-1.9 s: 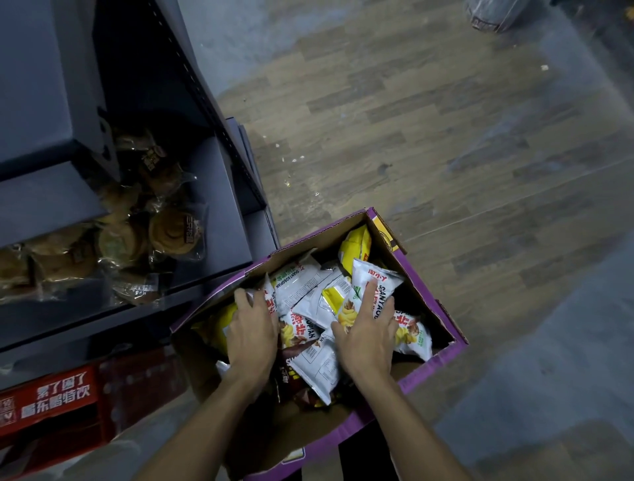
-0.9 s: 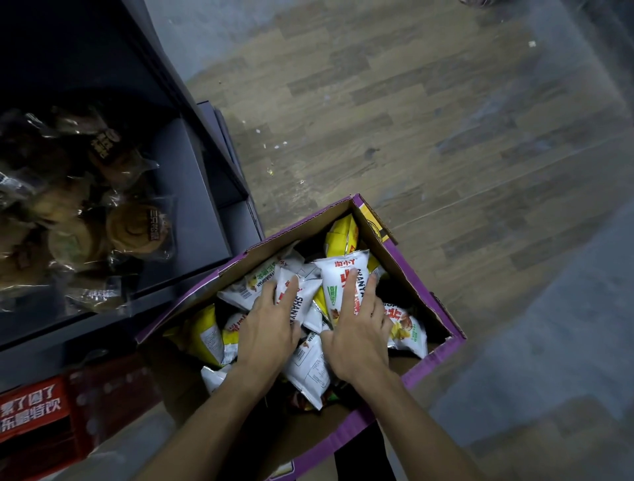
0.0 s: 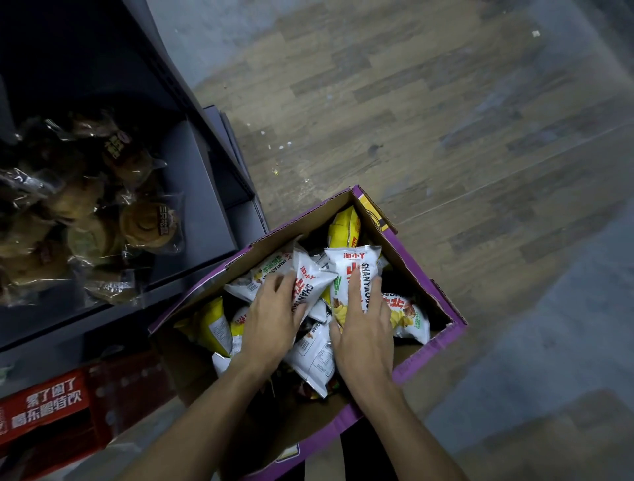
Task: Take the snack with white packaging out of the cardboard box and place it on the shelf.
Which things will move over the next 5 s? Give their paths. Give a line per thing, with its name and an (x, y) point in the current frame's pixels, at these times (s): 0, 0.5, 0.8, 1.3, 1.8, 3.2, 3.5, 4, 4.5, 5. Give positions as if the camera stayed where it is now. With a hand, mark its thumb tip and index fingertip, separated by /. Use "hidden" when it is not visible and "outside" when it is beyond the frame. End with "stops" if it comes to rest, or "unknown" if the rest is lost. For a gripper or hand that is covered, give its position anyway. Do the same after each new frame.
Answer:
white snack bag: (305, 288) (292, 289) (273, 289) hidden hidden hidden hidden hidden hidden hidden
left hand: (307, 299)/(294, 267) (291, 317)/(281, 262) (291, 323)/(266, 241) unknown
right hand: (329, 320)/(359, 267) (331, 295)/(361, 263) (311, 306)/(359, 258) unknown

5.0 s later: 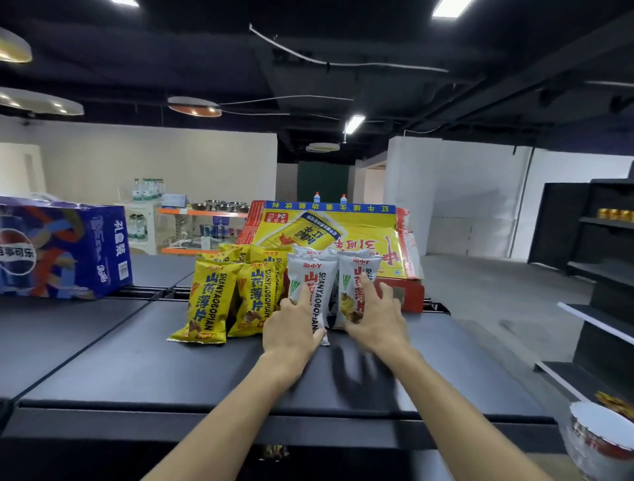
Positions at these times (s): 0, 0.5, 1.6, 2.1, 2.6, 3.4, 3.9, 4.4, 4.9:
left hand: (324, 320)/(303, 273) (335, 326)/(321, 308) outside outside outside outside outside outside outside
right hand: (345, 317)/(364, 272) (403, 352)/(409, 321) outside outside outside outside outside outside outside

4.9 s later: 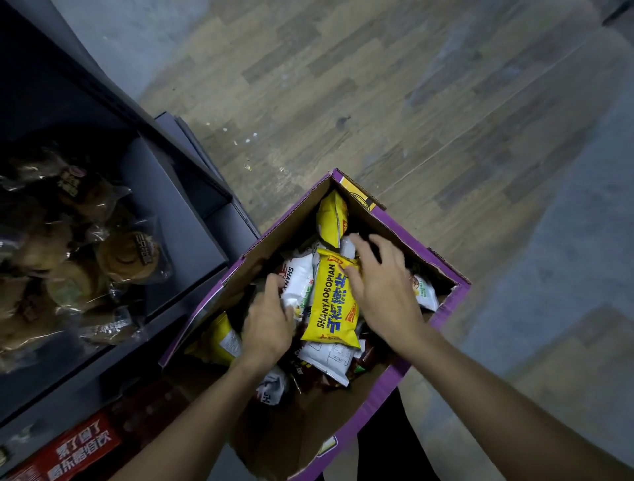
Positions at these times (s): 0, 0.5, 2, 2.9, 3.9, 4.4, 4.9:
white snack bag: (295, 286) (296, 284) (305, 296) (240, 325) hidden hidden hidden
yellow snack bag: (334, 300) (334, 304) (349, 269) (334, 363) hidden hidden hidden
left hand: (290, 305)/(284, 285) (306, 308)/(286, 265) (311, 315)/(297, 268) (248, 404)/(197, 329) unknown
right hand: (351, 273)/(351, 239) (342, 296)/(321, 284) (337, 295)/(357, 248) (311, 399)/(367, 319) unknown

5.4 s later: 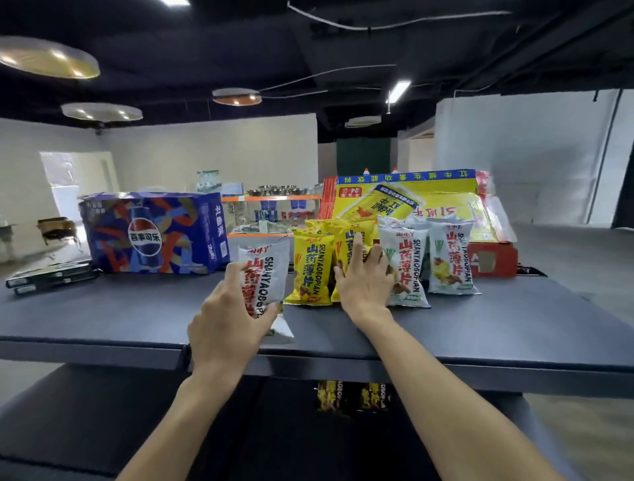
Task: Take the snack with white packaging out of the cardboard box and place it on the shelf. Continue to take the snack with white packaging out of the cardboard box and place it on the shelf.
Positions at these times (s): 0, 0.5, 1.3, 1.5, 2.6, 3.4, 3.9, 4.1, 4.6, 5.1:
white snack bag: (263, 283) (280, 286) (276, 284) (298, 281) (460, 255) (449, 258) (452, 258) stops
yellow snack bag: (353, 256) (352, 268) (351, 264) (356, 272) stops
left hand: (278, 298)/(245, 264) (287, 295)/(260, 266) (273, 297)/(247, 261) (297, 294)/(275, 258) (484, 267)/(472, 240) (479, 285)/(451, 248) (474, 283)/(452, 253) (481, 288)/(462, 273) (563, 345)/(544, 345) outside
right hand: (338, 264)/(361, 234) (334, 287)/(362, 254) (344, 291)/(368, 259) (354, 283)/(370, 265) (519, 267)/(520, 261) (493, 272)/(496, 261) (509, 276)/(506, 273) (515, 276)/(513, 273) (589, 333)/(585, 320) outside

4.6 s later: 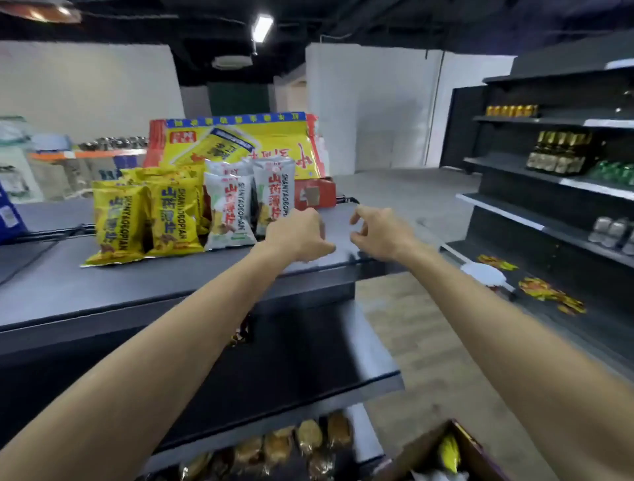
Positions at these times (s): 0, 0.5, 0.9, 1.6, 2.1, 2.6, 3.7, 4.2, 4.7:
left hand: (330, 246)/(321, 249) (421, 356)/(410, 350) (452, 449)/(442, 439) outside outside (418, 480)/outside outside/(420, 474) outside/(426, 479) outside
right hand: (352, 233)/(353, 225) (442, 351)/(445, 347) (481, 474)/(476, 465) outside outside outside outside/(467, 480) stops

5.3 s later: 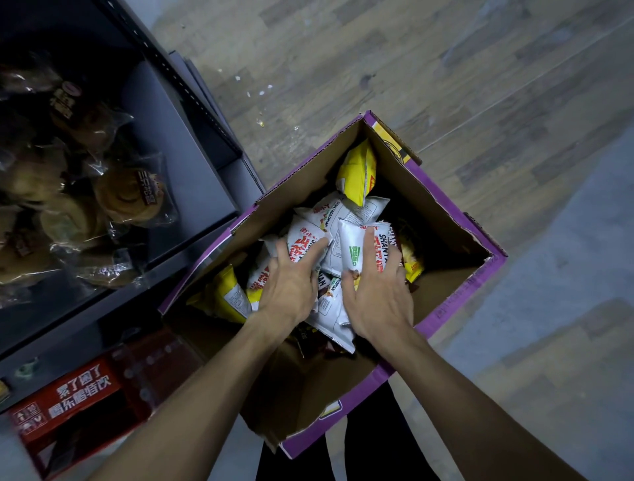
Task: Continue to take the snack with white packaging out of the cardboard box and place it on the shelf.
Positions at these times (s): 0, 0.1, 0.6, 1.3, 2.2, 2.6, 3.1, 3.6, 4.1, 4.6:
white snack bag: (303, 250) (305, 248) (306, 251) (307, 259) (234, 396) hidden hidden hidden hidden hidden
white snack bag: (367, 252) (366, 250) (369, 252) (370, 252) (367, 400) hidden hidden hidden hidden hidden
left hand: (311, 266)/(326, 234) (314, 268)/(327, 235) (314, 274)/(295, 246) (316, 283)/(298, 236) (274, 430)/(191, 337) unknown
right hand: (348, 266)/(376, 226) (343, 266)/(375, 224) (349, 268)/(381, 230) (360, 268)/(376, 231) (337, 388)/(385, 293) unknown

